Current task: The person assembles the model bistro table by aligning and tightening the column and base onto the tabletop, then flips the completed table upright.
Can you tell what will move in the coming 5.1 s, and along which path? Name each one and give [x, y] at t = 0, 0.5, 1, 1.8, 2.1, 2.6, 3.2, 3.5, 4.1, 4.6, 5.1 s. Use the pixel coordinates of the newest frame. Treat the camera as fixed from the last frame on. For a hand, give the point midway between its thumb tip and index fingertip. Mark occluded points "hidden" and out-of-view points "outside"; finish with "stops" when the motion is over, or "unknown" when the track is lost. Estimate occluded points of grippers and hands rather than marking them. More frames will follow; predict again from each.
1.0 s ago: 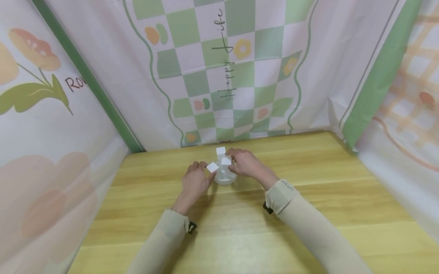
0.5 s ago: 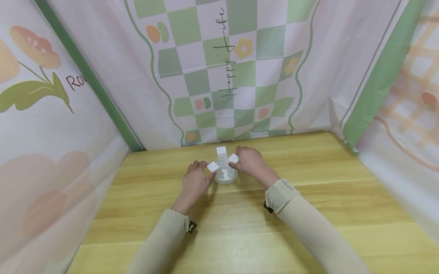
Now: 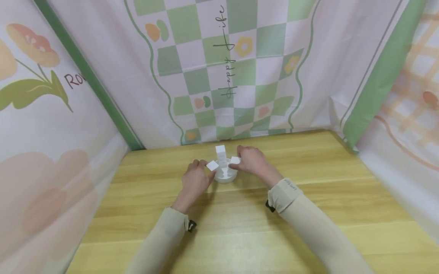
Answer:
white round model table: [225, 174] [225, 174] [225, 174] [225, 174] [225, 174] [225, 174] [225, 173] [224, 168] [222, 158] [224, 156] [226, 155]
white block table leg: [234, 162] [233, 164] [233, 165] [234, 166] [234, 166] [234, 165] [234, 164] [233, 156] [233, 146] [232, 140] [238, 143]
left hand: [220, 168] [220, 168] [220, 168] [220, 171] [222, 173] [223, 174] [223, 173] [223, 167] [222, 162] [222, 157] [222, 156]
right hand: [244, 162] [241, 162] [243, 164] [245, 165] [246, 170] [245, 172] [245, 171] [244, 166] [243, 155] [246, 153] [248, 152]

